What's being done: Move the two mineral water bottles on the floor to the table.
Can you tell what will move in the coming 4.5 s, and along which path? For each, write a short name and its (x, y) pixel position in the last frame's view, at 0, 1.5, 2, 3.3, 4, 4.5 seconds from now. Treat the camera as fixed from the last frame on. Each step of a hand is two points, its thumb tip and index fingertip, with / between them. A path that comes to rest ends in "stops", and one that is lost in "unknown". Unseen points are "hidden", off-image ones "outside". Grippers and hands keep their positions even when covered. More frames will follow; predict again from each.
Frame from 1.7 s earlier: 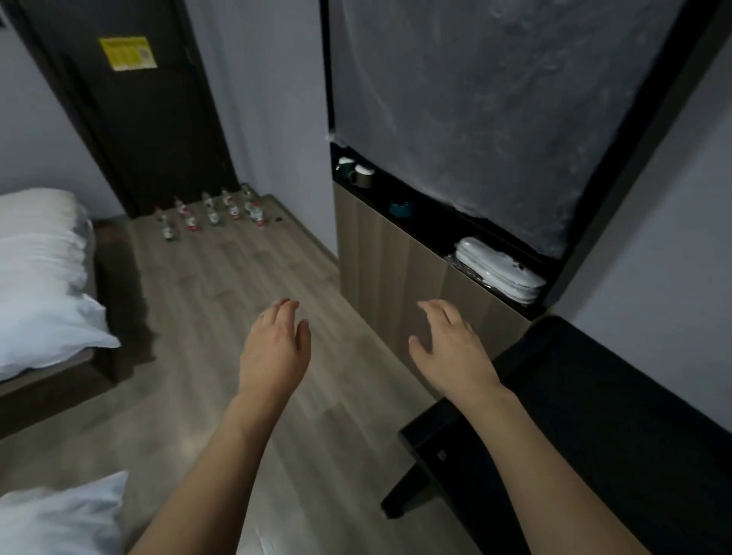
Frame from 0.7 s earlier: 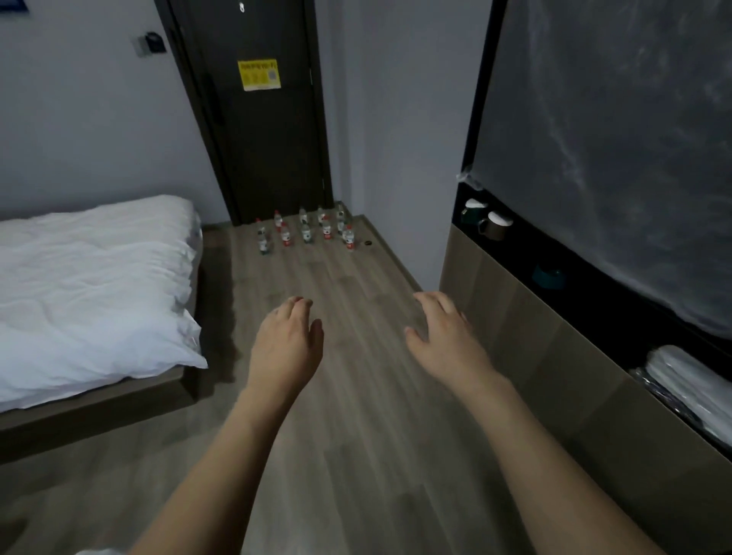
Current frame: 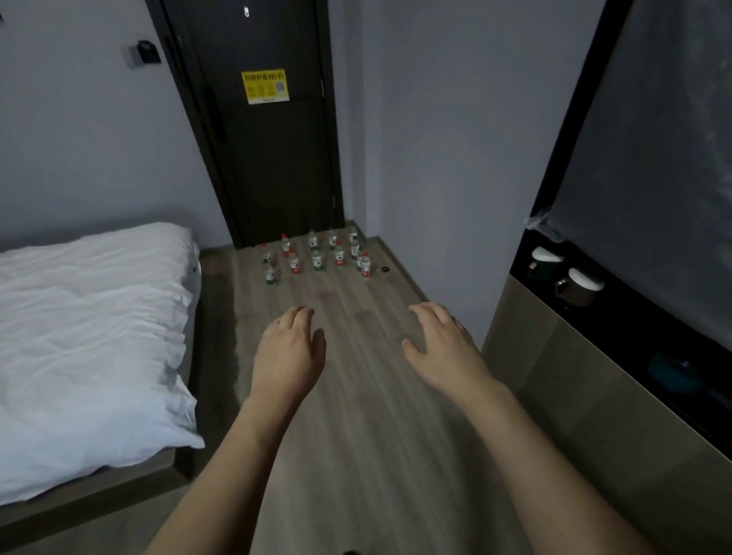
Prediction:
green-capped water bottle: (360, 261) (360, 261) (360, 261) (358, 255) (337, 148) (333, 137)
red-capped water bottle: (366, 264) (366, 264) (366, 264) (366, 258) (355, 155) (352, 142)
left hand: (321, 329)/(309, 309) (290, 162)/(289, 159) (312, 150)/(312, 148) (358, 246)/(357, 245) (338, 137)/(335, 135) (336, 121)/(335, 119)
right hand: (403, 339)/(411, 305) (330, 168)/(334, 164) (344, 157)/(350, 155) (364, 250)/(367, 249) (353, 142)/(358, 142) (354, 126)/(357, 126)

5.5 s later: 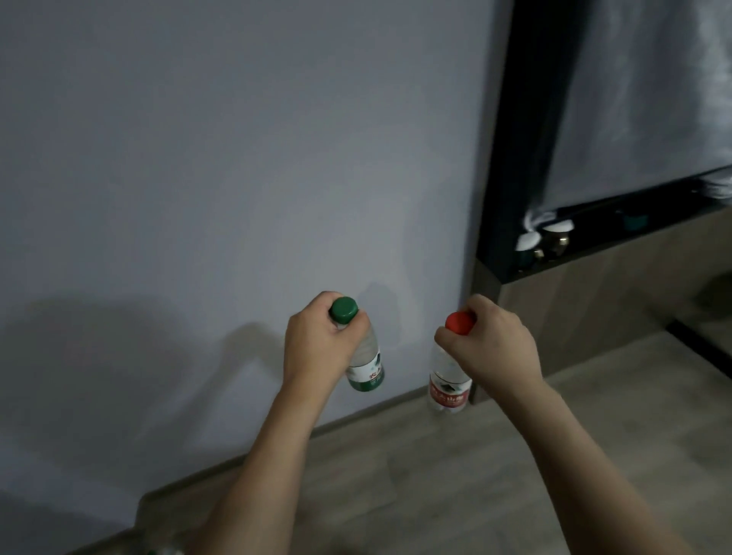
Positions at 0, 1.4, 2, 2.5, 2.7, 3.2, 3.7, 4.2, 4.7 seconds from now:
green-capped water bottle: (360, 349) outside outside outside outside outside outside outside outside
red-capped water bottle: (452, 368) outside outside outside outside outside outside outside outside
left hand: (360, 314)/(350, 315) outside outside outside outside outside outside outside outside
right hand: (441, 330)/(459, 326) outside outside outside outside outside outside outside outside

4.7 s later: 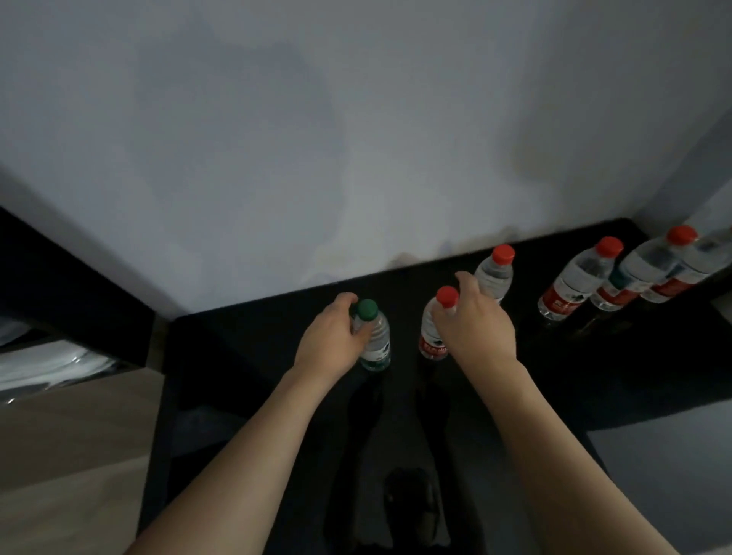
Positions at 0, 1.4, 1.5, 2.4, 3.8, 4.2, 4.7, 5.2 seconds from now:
right hand: (436, 302)/(458, 277) outside outside outside unknown

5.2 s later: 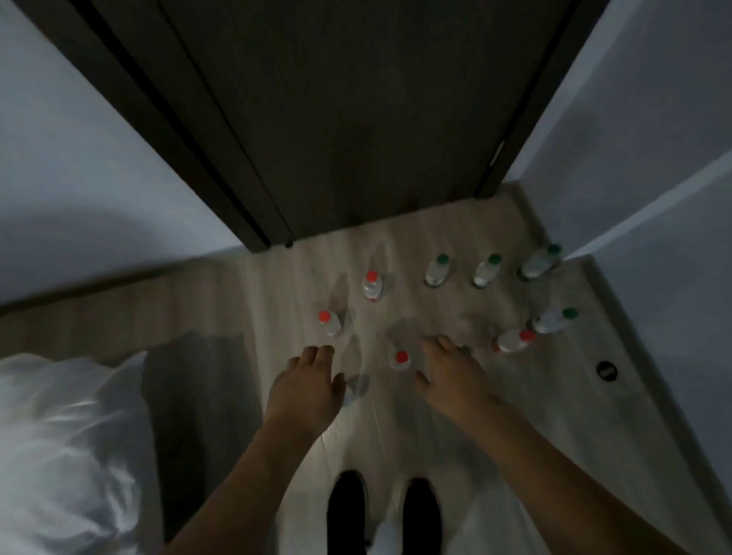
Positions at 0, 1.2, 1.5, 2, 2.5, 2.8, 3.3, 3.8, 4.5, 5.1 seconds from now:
green-capped water bottle: (351, 389) (399, 292) (658, 376) hidden hidden hidden hidden hidden hidden hidden
red-capped water bottle: (399, 357) (534, 322) outside outside hidden hidden hidden hidden hidden hidden
left hand: (343, 369)/(330, 344) (427, 282)/(388, 274) unknown
right hand: (416, 372)/(418, 341) (561, 302)/(582, 278) unknown

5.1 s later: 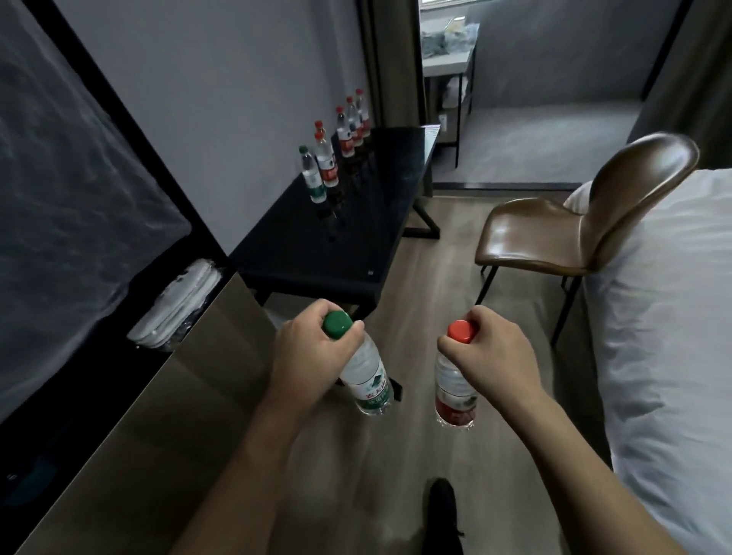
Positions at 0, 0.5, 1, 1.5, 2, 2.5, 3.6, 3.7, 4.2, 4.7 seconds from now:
green-capped water bottle: (363, 368) (382, 282) (362, 246) (355, 239) (367, 212) (375, 189) (382, 171) (382, 171) (382, 171) hidden
red-capped water bottle: (456, 379) (449, 201) (434, 137) (403, 123) (403, 102) (397, 92) (391, 89) (391, 89) hidden hidden
left hand: (359, 324)/(345, 330) (386, 184)/(375, 189) (379, 137)/(373, 141) (361, 126)/(356, 128) (372, 103)/(366, 105) (380, 94)/(374, 97) (341, 100)/(333, 101) (332, 103)/(324, 102) (284, 136)/(273, 138) (287, 225)/(272, 233)
right hand: (443, 339)/(466, 341) (447, 192)/(459, 191) (426, 139)/(435, 135) (399, 123)/(405, 121) (401, 101)/(407, 99) (393, 92)/(397, 93) (357, 89)/(355, 81) (349, 92)/(345, 85) (308, 123)/(297, 117) (294, 188)/(271, 184)

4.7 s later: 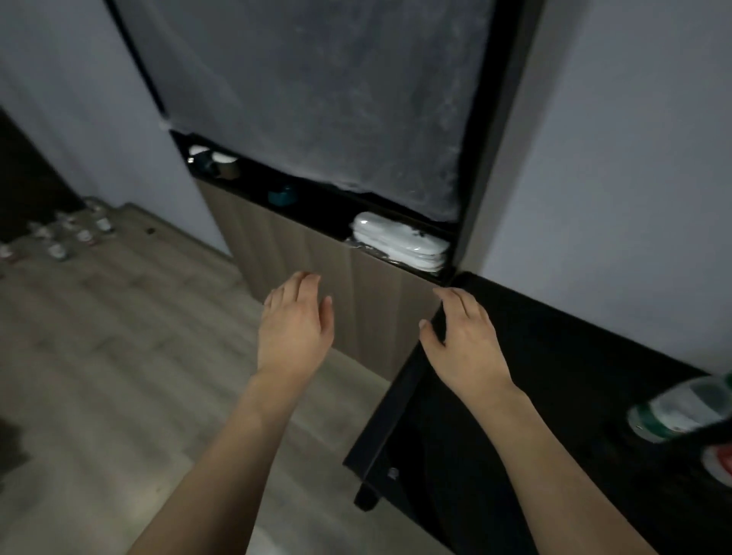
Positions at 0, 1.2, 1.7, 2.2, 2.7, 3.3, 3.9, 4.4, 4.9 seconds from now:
left hand: (322, 304)/(311, 286) outside outside outside outside outside outside outside outside
right hand: (423, 320)/(435, 286) (90, 299)/(93, 270) (32, 254)/(38, 233) (1, 192)/(6, 179) outside outside outside outside outside

